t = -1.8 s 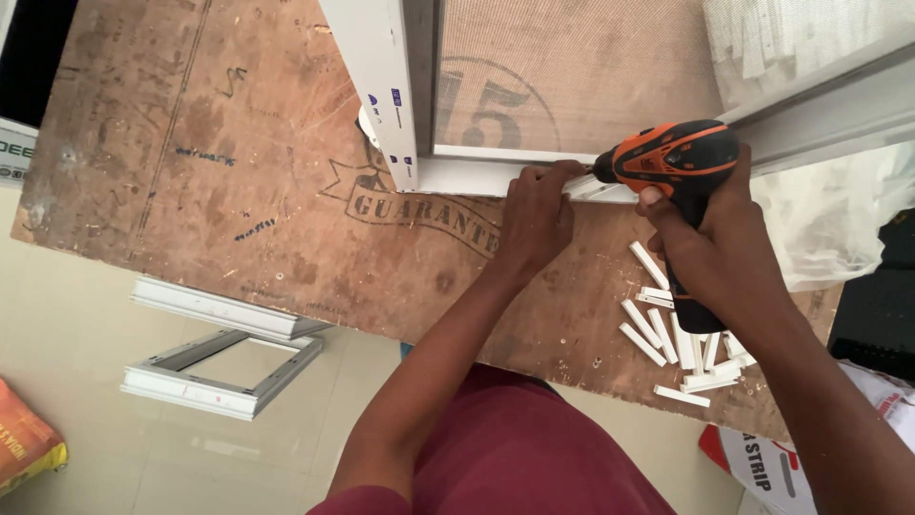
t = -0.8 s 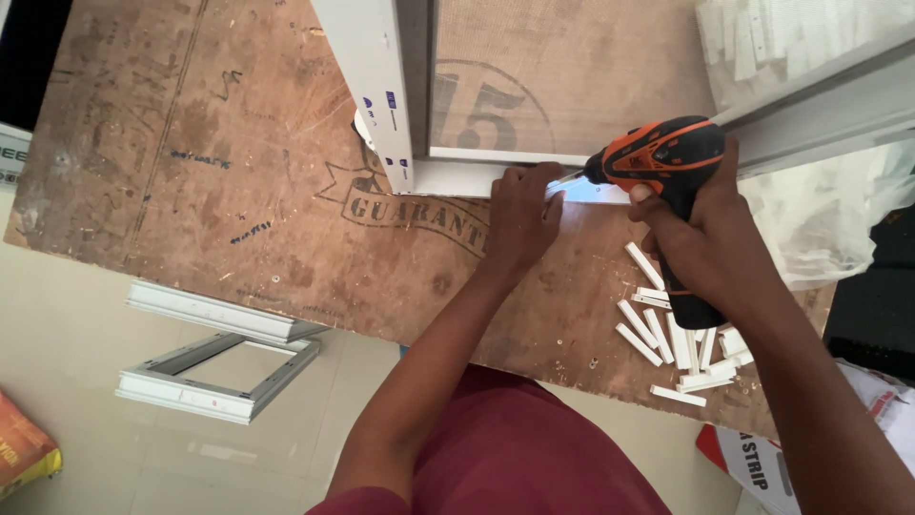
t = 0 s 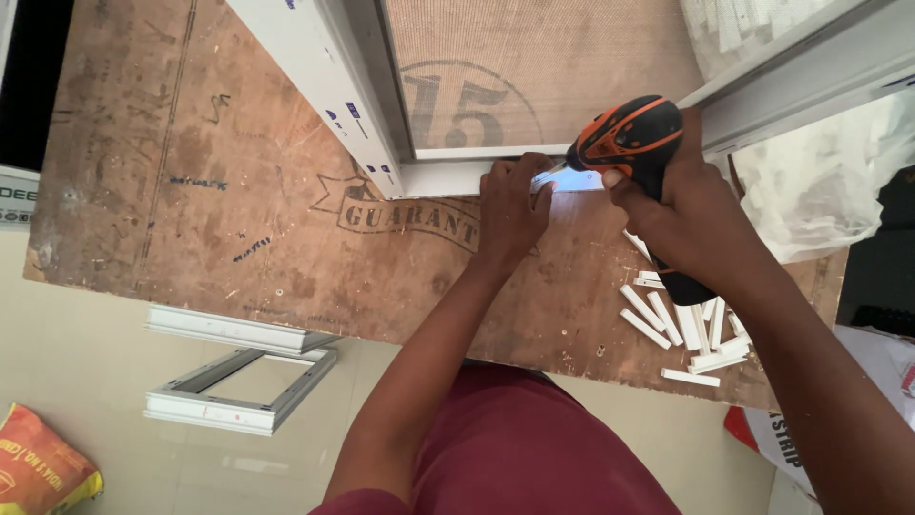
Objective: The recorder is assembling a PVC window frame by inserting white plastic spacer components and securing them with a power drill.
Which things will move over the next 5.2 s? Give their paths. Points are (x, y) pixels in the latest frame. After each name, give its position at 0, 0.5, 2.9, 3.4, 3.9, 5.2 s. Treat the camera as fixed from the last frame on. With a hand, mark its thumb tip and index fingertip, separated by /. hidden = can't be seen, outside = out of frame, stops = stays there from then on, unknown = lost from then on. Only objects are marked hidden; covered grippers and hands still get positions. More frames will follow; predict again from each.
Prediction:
orange and black cordless drill: (640, 157) (631, 156) (301, 272) stops
white plastic spacer strip: hidden hidden (554, 206) (533, 215) (512, 225) (527, 177)
left hand: (554, 187)/(548, 164) (554, 186)/(547, 165) (531, 227)/(523, 212) unknown

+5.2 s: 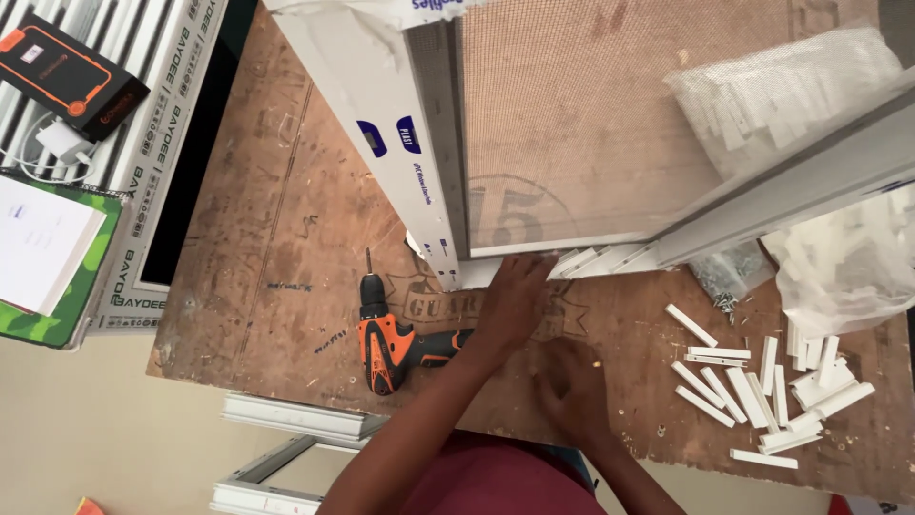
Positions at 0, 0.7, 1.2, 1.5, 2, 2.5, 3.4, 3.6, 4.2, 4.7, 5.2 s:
white plastic spacer strip: (691, 325) (691, 325) (691, 325) (691, 325) (671, 313) (586, 328) (529, 286) (527, 273) (546, 267) (539, 275) (539, 272)
left hand: (545, 289)/(554, 252) (535, 285)/(543, 276) (538, 291)/(549, 279) (535, 294)/(555, 266) (512, 335)/(512, 306) (483, 377)/(482, 366) (504, 310)/(505, 294) (509, 293)/(508, 282) (525, 293)/(529, 274) (516, 294)/(532, 265) (524, 290)/(532, 276)
right hand: (532, 373)/(541, 347) (558, 283)/(589, 258) (562, 296)/(589, 263) (564, 298)/(589, 265) (671, 325)/(667, 299) (587, 333)/(598, 309) (572, 325)/(577, 310) (568, 330)/(572, 311) (563, 326)/(567, 309) (542, 293)/(541, 267) (543, 287)/(543, 270)

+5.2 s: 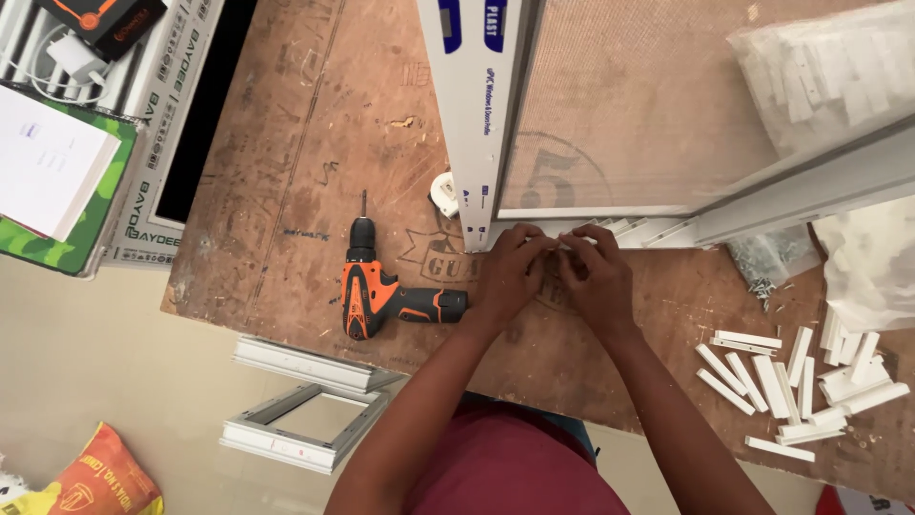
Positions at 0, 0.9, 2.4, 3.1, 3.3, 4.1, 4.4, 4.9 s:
white plastic spacer strip: (560, 237) (574, 231) (567, 230) (561, 226) (575, 215) (543, 215) (560, 214) (564, 221)
small metal screw: hidden hidden (674, 307) hidden hidden (365, 162) (362, 170) (362, 170)
left hand: (541, 256)/(552, 241) (539, 253)/(551, 239) (536, 253)/(545, 234) (547, 247)/(546, 223) (552, 242)/(554, 211) (535, 235)/(532, 221) (548, 246)/(542, 217) (544, 246)/(551, 225)
right hand: (562, 255)/(564, 237) (657, 298)/(661, 277) (690, 318)/(681, 307) (423, 299)/(420, 282) (364, 189)/(362, 185) (353, 161)/(352, 154) (373, 245)/(364, 204) (401, 317)/(337, 266)

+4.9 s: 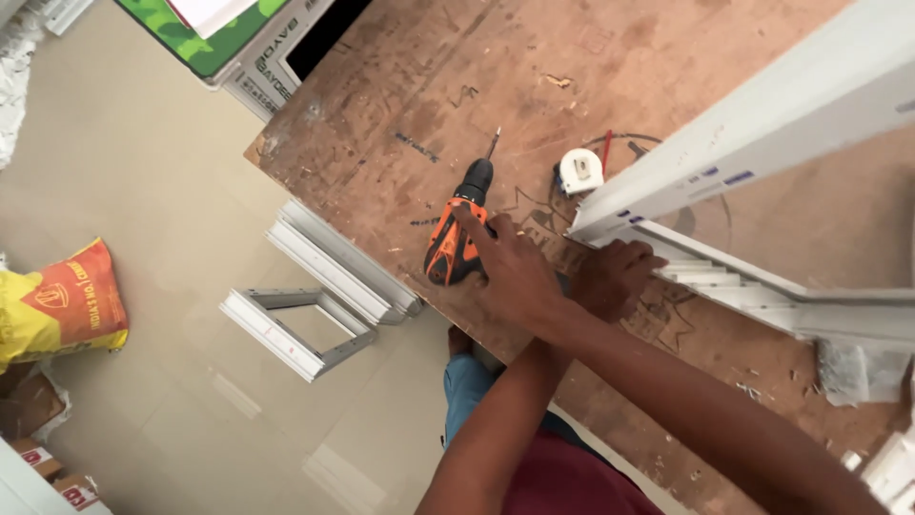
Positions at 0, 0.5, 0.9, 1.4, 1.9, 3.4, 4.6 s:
orange and black cordless drill: (459, 240) (660, 439) (799, 347) (794, 296) (782, 286) (757, 284) outside
white plastic spacer strip: (683, 266) (676, 271) (668, 270) (665, 269) (662, 267) (656, 271) (673, 275)
small metal screw: (497, 132) (607, 255) (631, 258) (656, 262) hidden hidden hidden
left hand: (642, 279)/(662, 264) (635, 285)/(655, 267) (632, 281)/(654, 264) (634, 275)/(650, 260) (636, 276)/(650, 261) (635, 271)/(649, 263) (746, 397)/(750, 385)
right hand: (490, 281)/(463, 205) (686, 497)/(681, 395) (771, 387)/(814, 313) (764, 323)/(774, 285) (754, 306)/(761, 281) (754, 324)/(764, 268) outside/(887, 495)

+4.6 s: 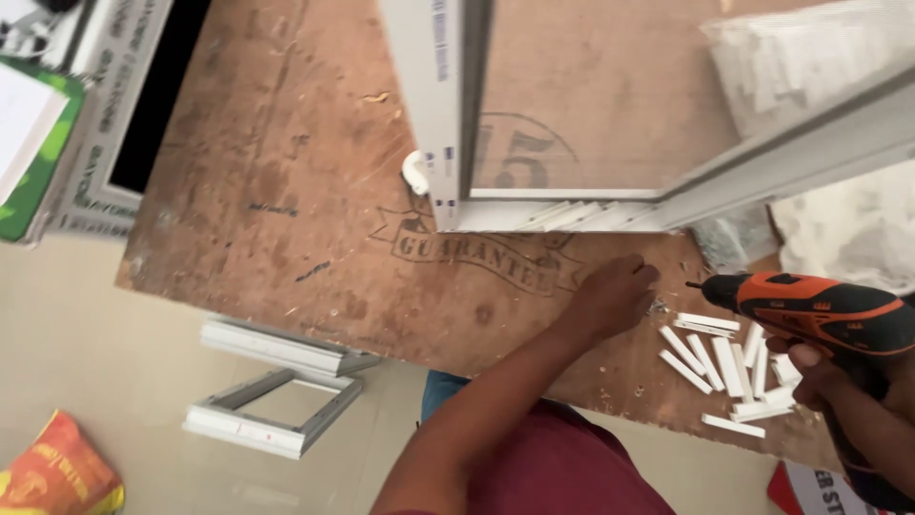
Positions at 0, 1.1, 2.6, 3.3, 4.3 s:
orange and black cordless drill: (829, 326) (808, 346) (633, 202) (614, 193) (604, 196)
white plastic spacer strip: (545, 215) (545, 215) (536, 213) (526, 211) (517, 211)
small metal screw: hidden (609, 293) (529, 199) (518, 203) hidden
left hand: (650, 294)/(650, 281) (616, 292)/(618, 284) (529, 229)/(523, 208) stops
right hand: (802, 358)/(786, 329) (787, 369)/(787, 323) (610, 220)/(621, 191) (588, 212)/(613, 186) (580, 214)/(601, 180)

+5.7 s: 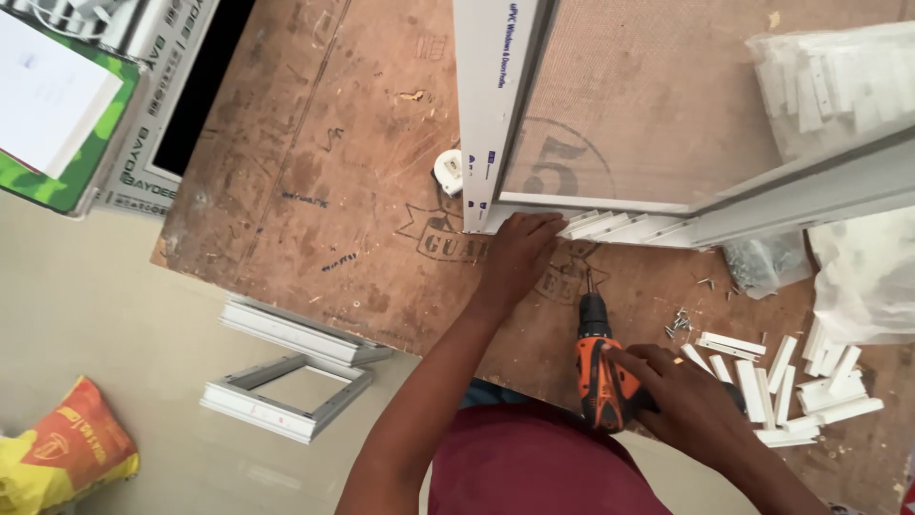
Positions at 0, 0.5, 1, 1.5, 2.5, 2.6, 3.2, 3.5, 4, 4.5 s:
orange and black cordless drill: (609, 379) (600, 376) (598, 378) (600, 378) (596, 377) (596, 377) (588, 379) stops
white plastic spacer strip: (589, 225) (590, 222) (590, 220) (536, 227) (545, 217) (541, 218) (526, 224) (520, 221) (532, 217) (530, 219)
white plastic spacer strip: (578, 222) (559, 223) stops
left hand: (554, 242)/(563, 223) (572, 247)/(570, 220) (576, 234)/(566, 216) (515, 247)/(507, 229) (528, 235)/(531, 212) (530, 235)/(526, 204) (508, 268)/(487, 228) (503, 261)/(485, 221) (512, 248)/(496, 216) (512, 239)/(509, 216)
right hand: (643, 415)/(612, 345) (626, 410)/(606, 351) (625, 414)/(604, 350) (624, 411)/(607, 352) (622, 414)/(602, 353) (620, 413)/(603, 352) (540, 260)/(556, 230) (509, 245)/(540, 221) (525, 242)/(561, 223) (557, 259)/(584, 239)

